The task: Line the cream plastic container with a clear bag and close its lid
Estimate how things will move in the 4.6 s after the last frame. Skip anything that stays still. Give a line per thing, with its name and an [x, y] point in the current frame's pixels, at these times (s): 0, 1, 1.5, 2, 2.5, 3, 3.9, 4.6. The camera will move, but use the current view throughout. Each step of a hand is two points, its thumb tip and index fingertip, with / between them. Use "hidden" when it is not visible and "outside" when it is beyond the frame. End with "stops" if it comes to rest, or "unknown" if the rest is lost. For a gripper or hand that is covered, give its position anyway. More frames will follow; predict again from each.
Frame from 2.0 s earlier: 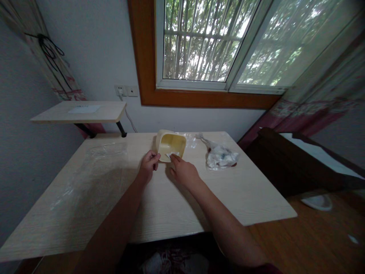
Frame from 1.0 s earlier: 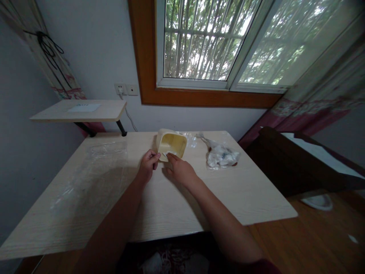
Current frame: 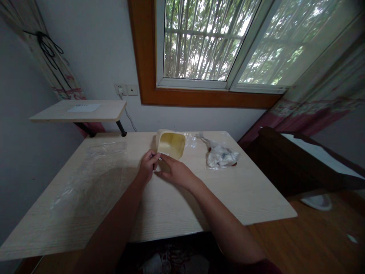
small white wipe: [160, 158] [169, 155] [162, 156] [161, 156] [165, 156] stops
left hand: [160, 154]/[155, 158] [158, 153]/[154, 158] [158, 152]/[153, 157] [158, 152]/[154, 157] [157, 152]/[153, 157] [154, 150]/[151, 148] [157, 151]/[156, 154] [159, 153]/[157, 154]
right hand: [161, 172]/[158, 154] [172, 169]/[169, 156] [168, 170]/[165, 155] [167, 172]/[162, 156] [172, 166]/[167, 156] [175, 160]/[171, 156] [168, 167]/[169, 158] [170, 161]/[170, 159]

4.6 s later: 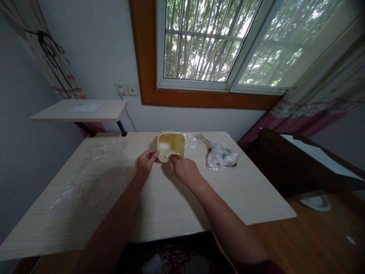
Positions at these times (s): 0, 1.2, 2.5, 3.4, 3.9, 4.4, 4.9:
small white wipe: [169, 155] [161, 156] [173, 155] [166, 152] [165, 150] [163, 154] [161, 157]
right hand: [170, 161]/[171, 160] [162, 157]/[165, 157] [179, 165]/[174, 160] [170, 160]/[171, 161] [168, 157]/[170, 156] unknown

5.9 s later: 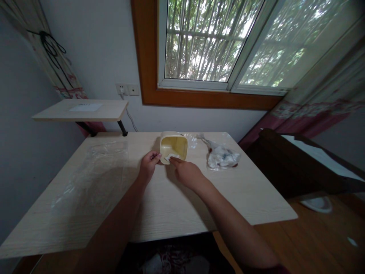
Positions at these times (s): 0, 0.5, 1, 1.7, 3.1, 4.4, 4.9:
small white wipe: [169, 158] [175, 156] [167, 158] [166, 158] [176, 154] [180, 150] [171, 153]
left hand: [162, 155]/[160, 157] [162, 155]/[160, 158] [162, 155]/[161, 158] [163, 155]/[161, 158] [162, 153]/[159, 156] [155, 151]/[153, 154] [156, 151]/[155, 154]
right hand: [178, 169]/[170, 160] [182, 169]/[175, 159] [177, 171]/[170, 159] [173, 172]/[167, 159] [182, 163]/[176, 155] [183, 161]/[180, 157] [172, 168]/[169, 157]

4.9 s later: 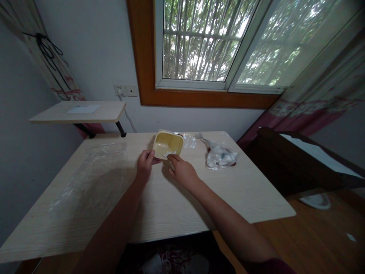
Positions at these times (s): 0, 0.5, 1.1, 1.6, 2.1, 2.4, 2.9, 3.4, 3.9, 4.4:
small white wipe: [169, 154] [163, 156] [172, 153] [174, 153] [170, 156] [172, 156] [178, 154] [171, 157] [170, 157] [175, 155]
left hand: [154, 151]/[153, 155] [157, 153]/[156, 156] [158, 153]/[158, 157] [160, 153]/[158, 157] [163, 154]/[160, 158] stops
right hand: [170, 168]/[167, 157] [167, 168]/[164, 156] [176, 164]/[172, 156] [179, 162]/[174, 156] [174, 168]/[170, 158] [175, 168]/[172, 159] [180, 169]/[177, 158] [174, 172]/[170, 159] [173, 173]/[170, 160] [178, 169]/[175, 158]

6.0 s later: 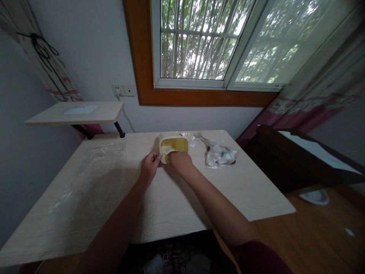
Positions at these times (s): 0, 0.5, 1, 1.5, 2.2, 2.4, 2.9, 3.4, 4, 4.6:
small white wipe: [167, 151] [166, 150] [163, 153] [164, 160] [168, 159] [168, 159] [171, 162] [189, 157] [192, 155] [197, 155]
left hand: [163, 155]/[160, 158] [164, 155]/[161, 159] [164, 155]/[161, 159] [163, 155]/[161, 159] [163, 154]/[160, 159] [163, 154]/[160, 158] [160, 153]/[158, 157] [156, 153]/[155, 157] stops
right hand: [172, 159]/[173, 159] [169, 157]/[172, 155] [164, 155]/[164, 154] [167, 160]/[167, 161] [172, 168]/[168, 163] [173, 167]/[169, 163] [178, 166]/[174, 164] [197, 157]/[195, 156] [200, 157]/[197, 154] [196, 164]/[191, 159]

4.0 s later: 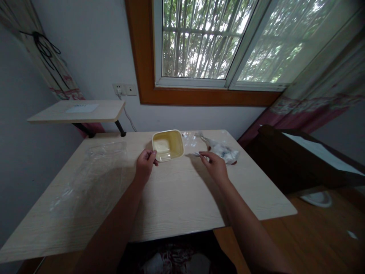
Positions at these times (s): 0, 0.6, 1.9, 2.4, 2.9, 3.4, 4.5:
cream plastic container: [168, 145] [169, 145] [161, 146] stops
small white wipe: [194, 155] [198, 155] [204, 156] stops
left hand: [156, 151]/[154, 156] [157, 152]/[155, 156] [148, 144]/[145, 150] [146, 139]/[143, 146] [122, 152]/[124, 157] [122, 174]/[120, 164] [117, 169]/[121, 163]
right hand: [202, 156]/[199, 154] [197, 163]/[193, 159] [194, 168]/[187, 163] [197, 167]/[189, 163] [198, 166]/[191, 163] [198, 167]/[190, 165] [197, 167]/[190, 167]

